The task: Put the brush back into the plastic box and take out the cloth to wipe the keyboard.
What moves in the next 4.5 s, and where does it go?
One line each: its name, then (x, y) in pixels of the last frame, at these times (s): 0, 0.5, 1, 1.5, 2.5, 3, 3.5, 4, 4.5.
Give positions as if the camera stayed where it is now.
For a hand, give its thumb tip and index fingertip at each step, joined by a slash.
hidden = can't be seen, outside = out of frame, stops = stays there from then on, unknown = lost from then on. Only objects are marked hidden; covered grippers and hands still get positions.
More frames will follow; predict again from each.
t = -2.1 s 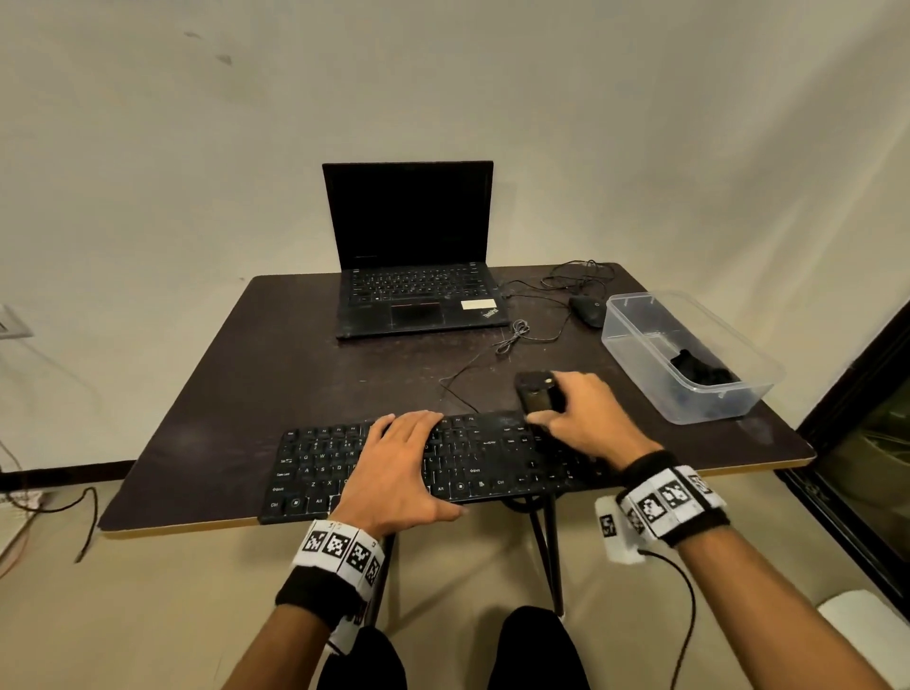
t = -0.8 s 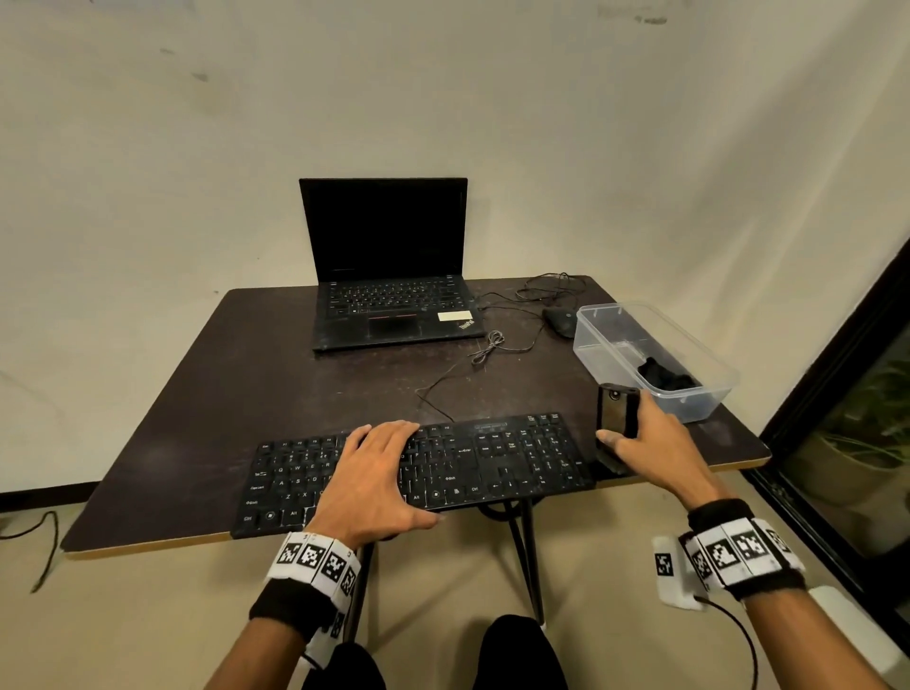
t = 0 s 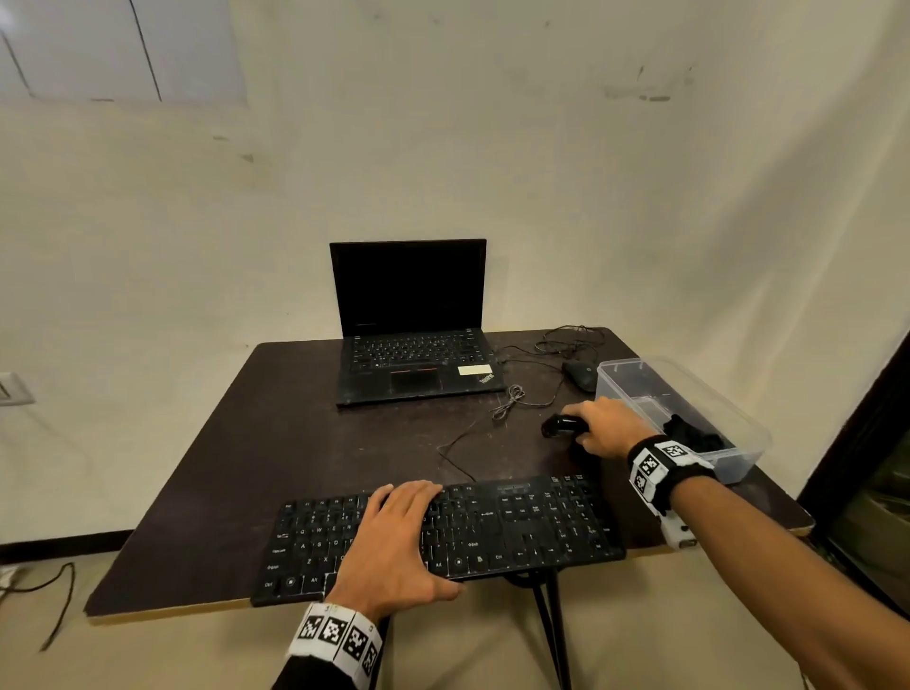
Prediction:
black cleaning brush: (572, 428) (575, 445) (584, 448) stops
black cloth: (692, 434) (692, 434) (682, 431) (673, 429) (447, 523) (402, 539) (348, 552) (291, 574) (303, 571)
left hand: (465, 583)/(443, 480) (464, 585)/(442, 483) (465, 583)/(442, 481) (465, 584)/(442, 483) (305, 619)/(276, 494) (313, 614)/(289, 491) (313, 604)/(286, 491) (307, 594)/(285, 490) (304, 607)/(283, 491)
right hand: (584, 437)/(562, 420) (588, 445)/(568, 413) (631, 409)/(625, 397) (672, 429)/(683, 433) (442, 546)/(445, 528) (426, 551)/(399, 539) (338, 572)/(338, 541) (288, 587)/(268, 575) (308, 586)/(283, 571)

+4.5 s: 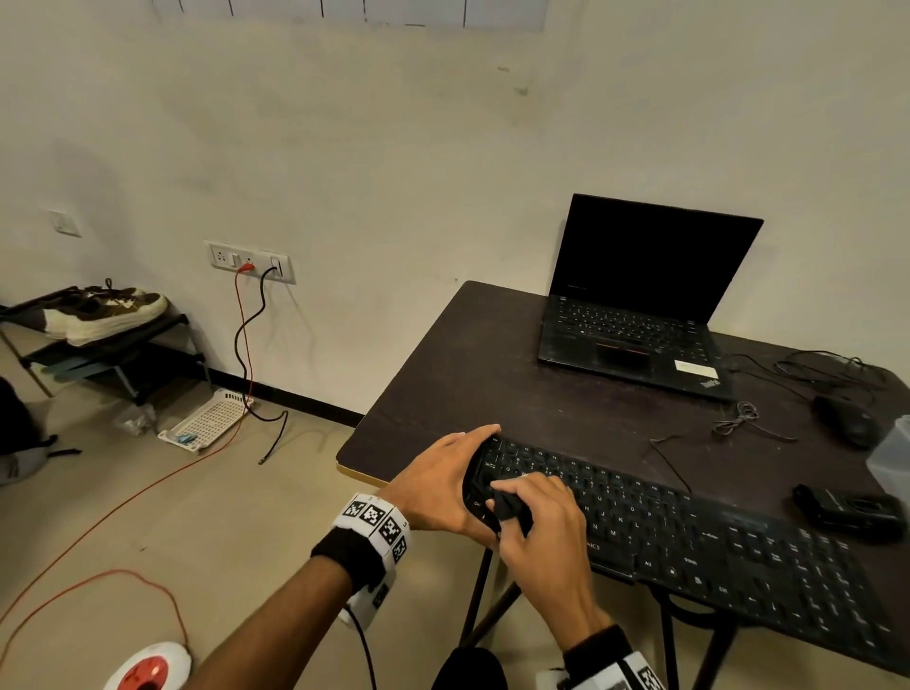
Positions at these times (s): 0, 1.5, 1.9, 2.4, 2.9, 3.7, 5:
black cloth: (508, 505) (496, 491) (522, 503) (513, 469) (530, 506) (493, 511) (485, 477)
right hand: (505, 520)/(491, 497) (499, 505)/(488, 498) (514, 515)/(505, 505) (509, 482)/(501, 474) (526, 515)/(514, 505) (495, 524)/(480, 511) (487, 487)/(473, 480)

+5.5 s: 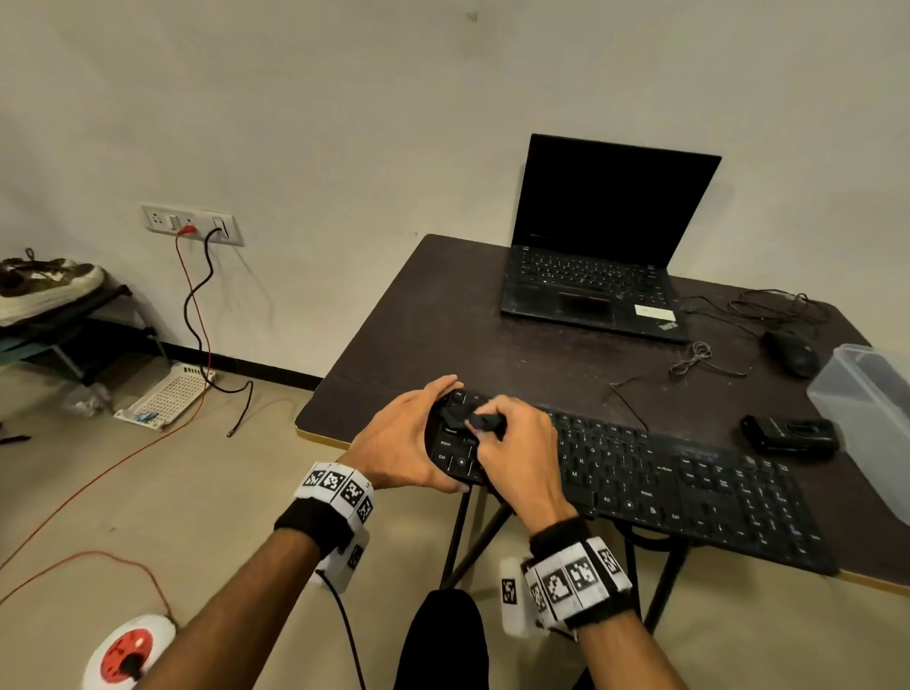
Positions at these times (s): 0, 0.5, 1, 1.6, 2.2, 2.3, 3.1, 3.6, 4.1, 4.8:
black cloth: (476, 421) (480, 416) (460, 402) (478, 406) (474, 399) (474, 391) (479, 392) (488, 401) (487, 398) (497, 436)
right hand: (478, 428)/(471, 423) (475, 419)/(472, 416) (460, 409)/(449, 404) (475, 405)/(475, 400) (475, 405)/(466, 398) (475, 395)/(471, 388) (477, 394)/(469, 388) (491, 414)/(477, 404) (493, 401)/(487, 392) (502, 449)/(482, 434)

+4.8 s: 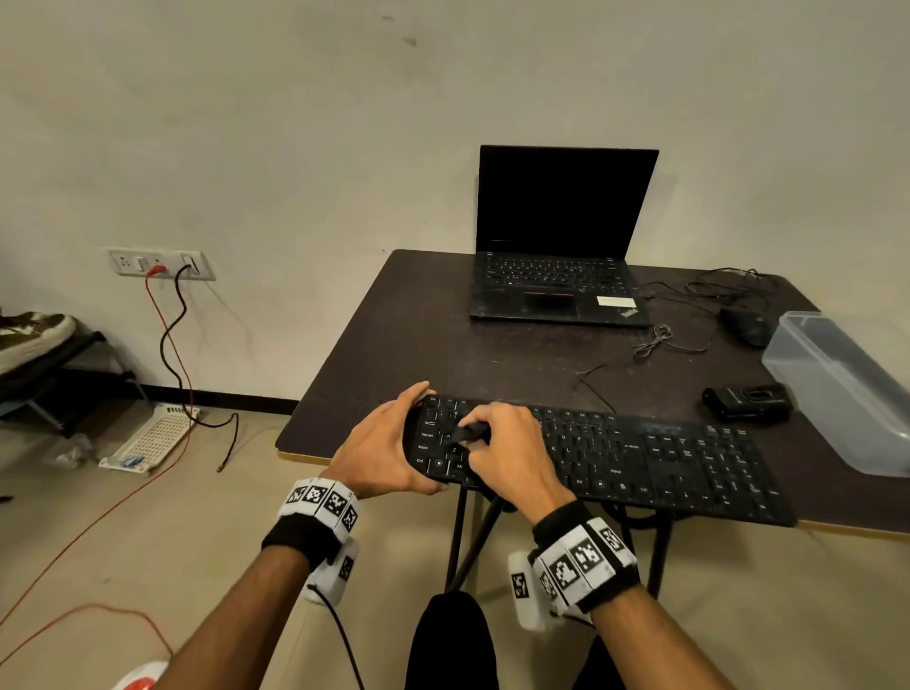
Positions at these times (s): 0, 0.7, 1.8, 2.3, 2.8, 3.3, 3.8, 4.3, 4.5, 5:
black cloth: (471, 434) (459, 450) (474, 478) (503, 472) (483, 467) (500, 434) (496, 449) (499, 422) (499, 440) (484, 418)
left hand: (447, 488)/(429, 383) (447, 486)/(428, 384) (446, 489)/(430, 386) (468, 495)/(454, 383) (470, 498)/(456, 391) (472, 502)/(458, 394) stops
right hand: (477, 445)/(457, 433) (469, 462)/(450, 446) (487, 494)/(465, 477) (519, 489)/(500, 466) (490, 476)/(477, 459) (497, 438)/(489, 429) (506, 466)/(484, 447) (502, 429)/(493, 420) (506, 451)/(489, 440) (486, 426)/(479, 420)

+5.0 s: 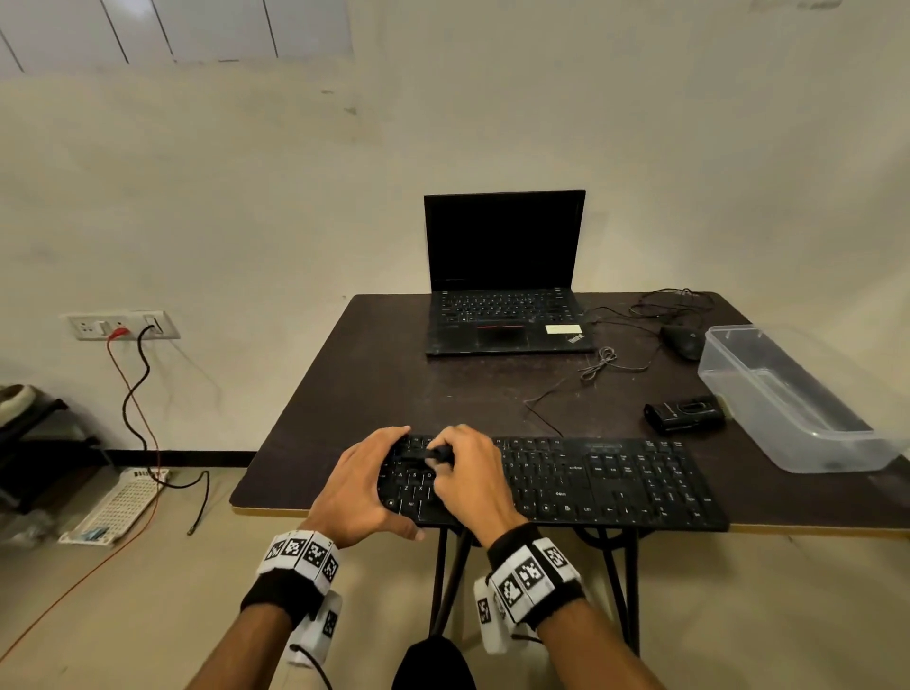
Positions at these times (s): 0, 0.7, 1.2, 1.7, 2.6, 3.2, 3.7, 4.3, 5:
black cloth: (434, 454) (420, 446) (429, 444) (411, 436) (460, 481) (451, 503) (459, 502) (482, 497) (454, 520)
left hand: (425, 543)/(413, 434) (424, 541)/(411, 432) (422, 537)/(403, 421) (424, 538)/(405, 424) (424, 538)/(404, 426) (443, 540)/(424, 423) stops
right hand: (436, 462)/(429, 456) (426, 456)/(416, 451) (429, 449)/(423, 442) (416, 441)/(405, 432) (472, 483)/(453, 471) (449, 514)/(440, 498) (451, 515)/(449, 502) (478, 514)/(471, 499) (459, 532)/(448, 520)

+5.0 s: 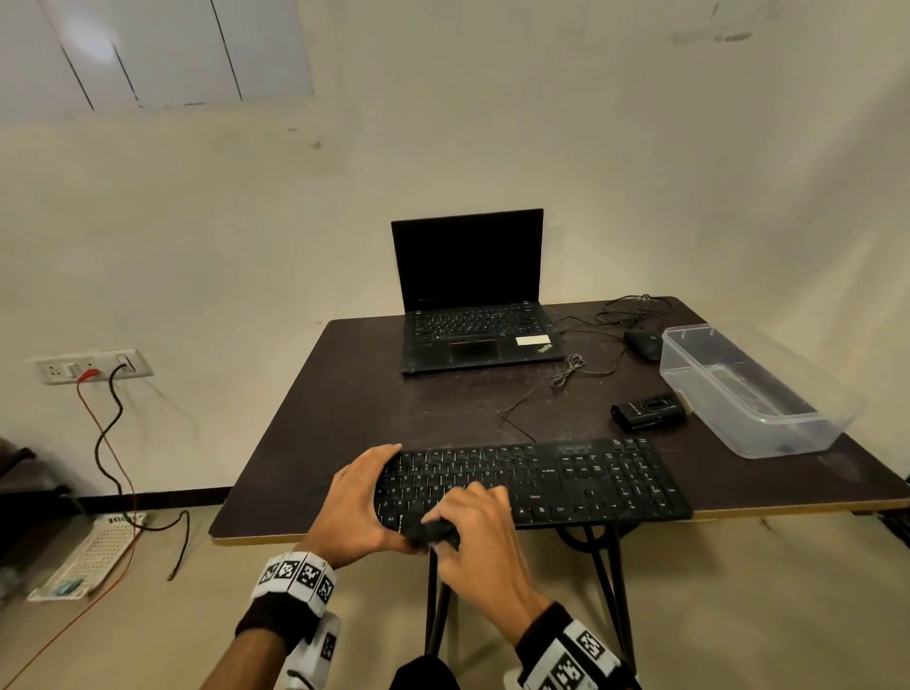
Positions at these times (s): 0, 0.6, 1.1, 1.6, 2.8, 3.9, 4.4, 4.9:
black cloth: (432, 531) (458, 513) (462, 497) (435, 512) (414, 473) (450, 503) (469, 520) (460, 527)
left hand: (426, 552)/(406, 449) (426, 551)/(405, 448) (425, 551)/(405, 448) (427, 548)/(405, 447) (427, 549)/(404, 449) (425, 547)/(404, 447) (435, 547)/(418, 439) (447, 544)/(427, 448)
right hand: (438, 542)/(427, 531) (454, 517)/(446, 509) (455, 503)/(449, 492) (439, 510)/(425, 501) (416, 475)/(408, 467) (455, 509)/(437, 495) (468, 522)/(451, 498) (453, 531)/(457, 523)

